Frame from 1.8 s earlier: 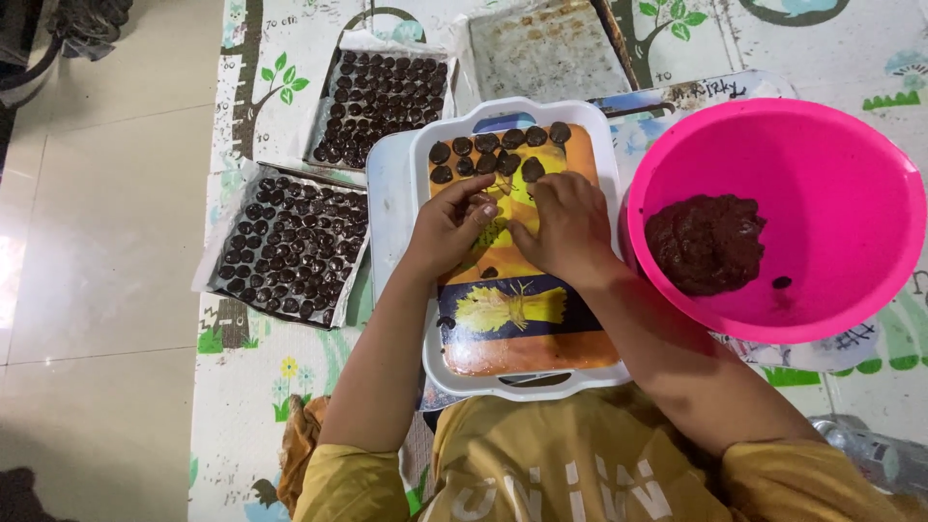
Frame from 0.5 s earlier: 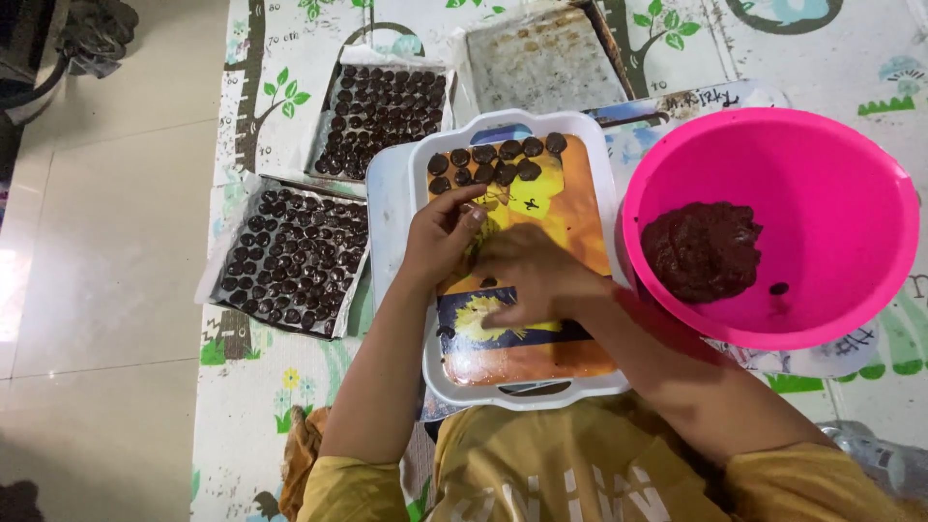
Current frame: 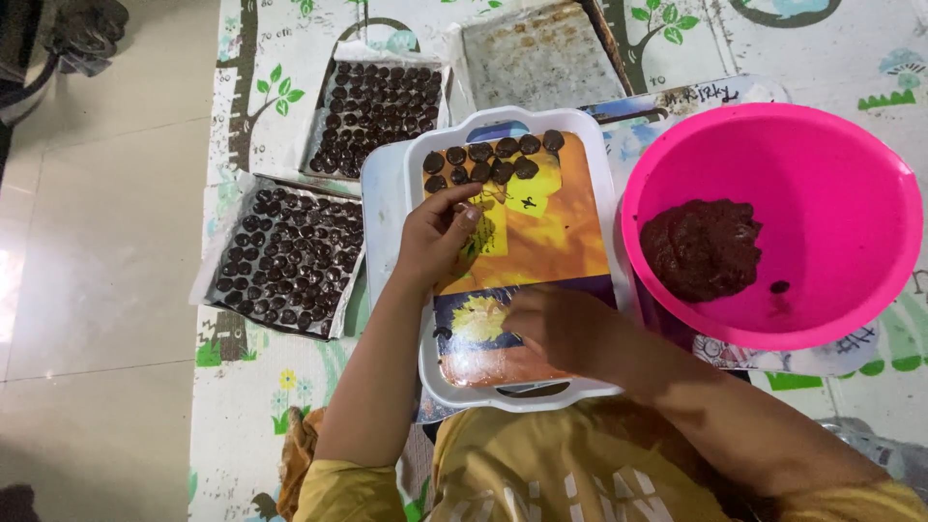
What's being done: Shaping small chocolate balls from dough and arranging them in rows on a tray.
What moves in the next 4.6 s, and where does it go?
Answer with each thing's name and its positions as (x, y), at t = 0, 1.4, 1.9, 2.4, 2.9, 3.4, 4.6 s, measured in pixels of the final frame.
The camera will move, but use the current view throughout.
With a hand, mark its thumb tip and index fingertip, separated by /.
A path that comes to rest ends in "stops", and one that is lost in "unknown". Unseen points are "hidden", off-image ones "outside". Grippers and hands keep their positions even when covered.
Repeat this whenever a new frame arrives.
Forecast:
small chocolate dough piece: hidden hidden hidden hidden (725, 245) (744, 228) (569, 322)
right hand: (517, 329)/(513, 339) (762, 263)/(765, 284) (735, 270)/(728, 245) (702, 274)/(715, 227) (714, 269)/(706, 228) (733, 250)/(725, 243) (598, 349)/(573, 313)

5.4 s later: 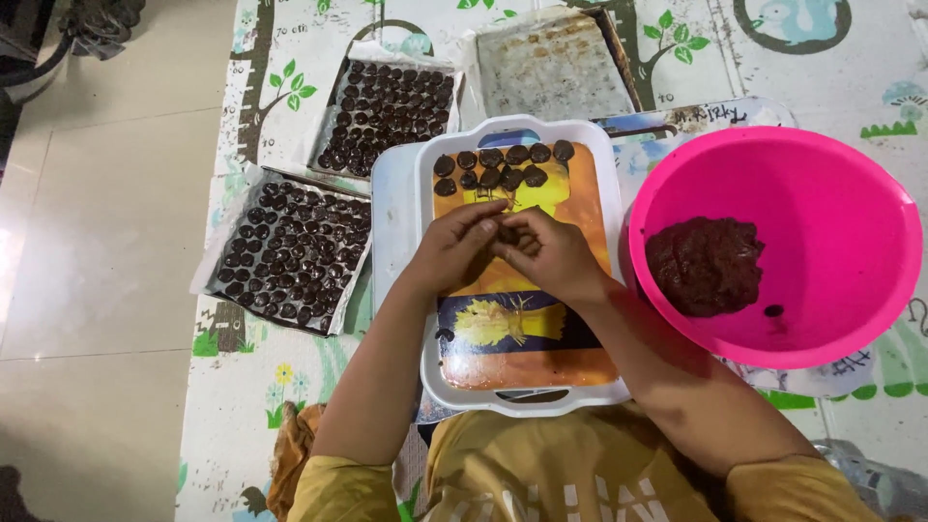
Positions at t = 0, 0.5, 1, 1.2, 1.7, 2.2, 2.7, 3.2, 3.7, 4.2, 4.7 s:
small chocolate dough piece: (506, 232) (515, 238) (505, 229) (511, 232) (542, 200) (542, 211) (511, 221) stops
left hand: (488, 218)/(503, 199) (506, 241)/(511, 231) (494, 226)/(502, 215) (508, 239)/(513, 220) (497, 228)/(508, 215) (516, 248)/(517, 255) (510, 238)/(518, 209) (500, 228)/(512, 226) (498, 229)/(503, 225) (501, 236)/(517, 218) (503, 233)/(509, 218)
right hand: (501, 245)/(503, 221) (496, 250)/(510, 221) (499, 243)/(502, 199) (505, 236)/(501, 205) (540, 208)/(544, 188) (553, 201)/(540, 219) (513, 235)/(520, 212) (519, 232)/(514, 219) (516, 231)/(514, 220) (516, 224)/(518, 208) (518, 222)/(516, 213)

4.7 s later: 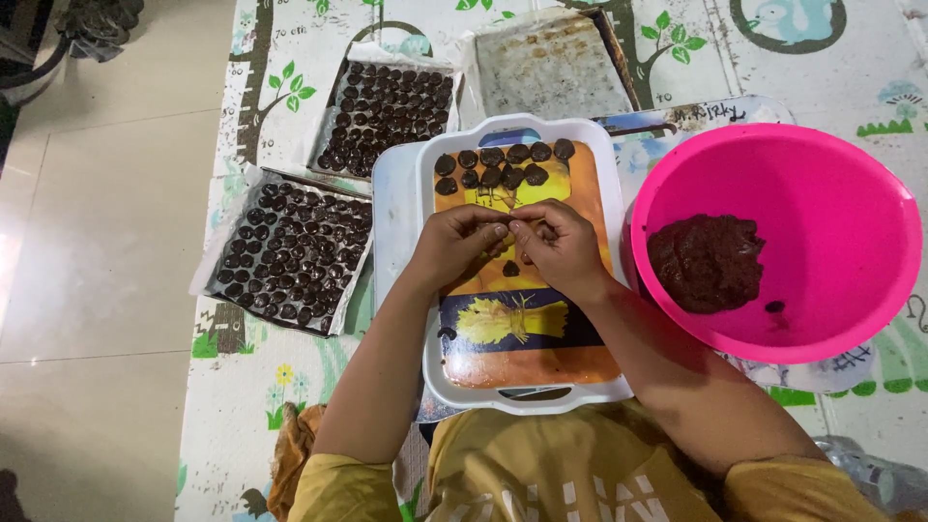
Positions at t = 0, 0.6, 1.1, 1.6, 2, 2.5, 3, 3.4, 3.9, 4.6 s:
small chocolate dough piece: (509, 219) (506, 221) (507, 220) (506, 217) (504, 215) (504, 221) (504, 224) (507, 225) (509, 225) (538, 205)
left hand: (502, 231)/(508, 216) (493, 220)/(502, 213) (497, 220)/(501, 218) (492, 216)/(503, 199) (500, 223)/(502, 194) (508, 235)/(509, 203) (510, 237)/(511, 208) (499, 225)/(502, 213) (498, 221)/(505, 213) (499, 219)/(497, 189)
right hand: (518, 220)/(515, 210) (517, 224)/(515, 212) (514, 230)/(510, 212) (522, 222)/(521, 210) (519, 223)/(521, 208) (517, 223)/(516, 216) (518, 225)/(513, 212) (512, 232)/(514, 214) (519, 228)/(520, 218) (542, 206)/(534, 205)

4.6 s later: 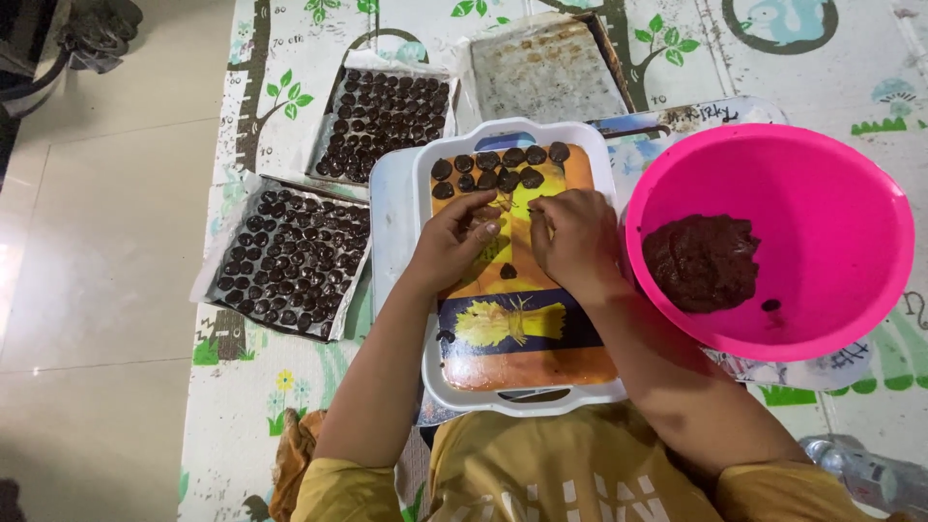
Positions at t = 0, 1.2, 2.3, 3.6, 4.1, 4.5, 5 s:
small chocolate dough piece: (534, 207) (581, 171) (577, 155) stops
left hand: (496, 222)/(493, 191) (499, 237)/(503, 212) (501, 237)/(507, 216) (489, 230)/(497, 217) stops
right hand: (538, 208)/(530, 207) (509, 238)/(555, 187) (506, 202)/(556, 181) (510, 244)/(525, 211) (537, 337)/(540, 333) (708, 260)/(698, 234) (720, 287)/(736, 272)

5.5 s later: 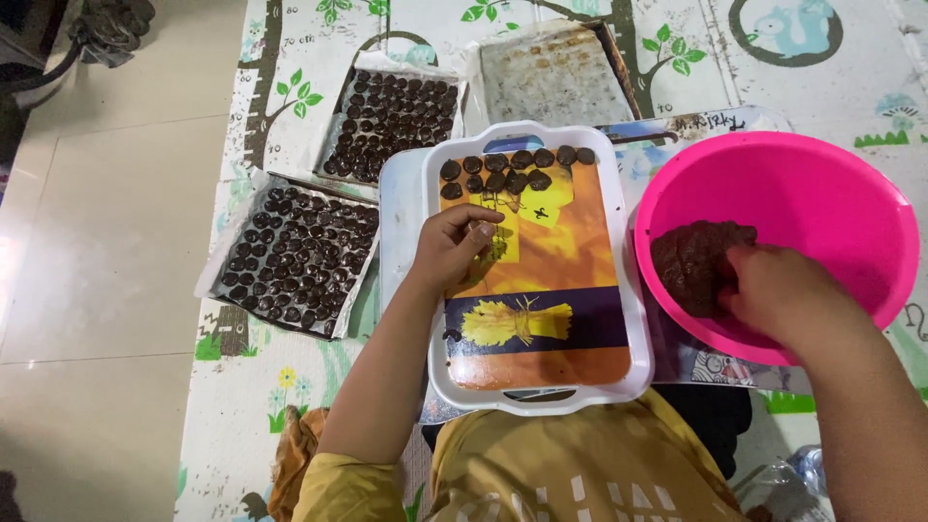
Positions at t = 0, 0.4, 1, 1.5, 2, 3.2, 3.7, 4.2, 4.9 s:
small chocolate dough piece: hidden hidden (778, 246) (757, 239) hidden (507, 229) (506, 225) (515, 224) (514, 224)
left hand: (490, 223)/(498, 219) (489, 223)/(498, 220) (489, 222)/(498, 220) (489, 223)/(499, 220) (489, 223)/(499, 221) (502, 239)/(515, 200) (507, 234)/(507, 216) (515, 240)/(516, 207) (506, 223)/(513, 224)
right hand: (727, 300)/(742, 284) (735, 306)/(740, 286) (734, 255)/(752, 241) (738, 247)/(735, 227) (743, 301)/(724, 285) (517, 237)/(513, 219) (507, 239)/(516, 210) (527, 218)/(515, 223) (527, 228)/(514, 209)

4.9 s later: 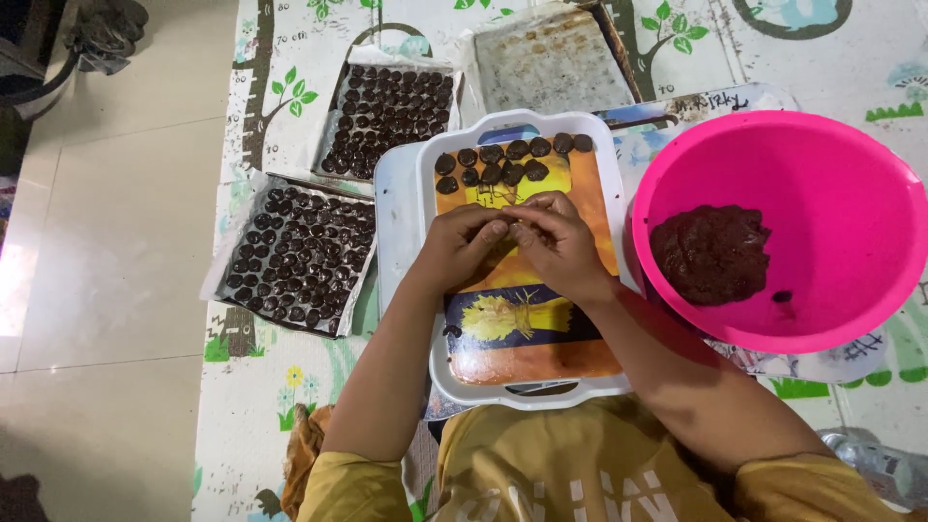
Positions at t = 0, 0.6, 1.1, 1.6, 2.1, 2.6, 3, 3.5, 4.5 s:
left hand: (502, 219)/(510, 219) (493, 216)/(506, 217) (502, 221)/(504, 213) (495, 215)/(500, 211) (494, 216)/(503, 209) (499, 218)/(502, 202) (500, 222)/(503, 214) (500, 219)/(504, 212) (494, 216)/(496, 187)

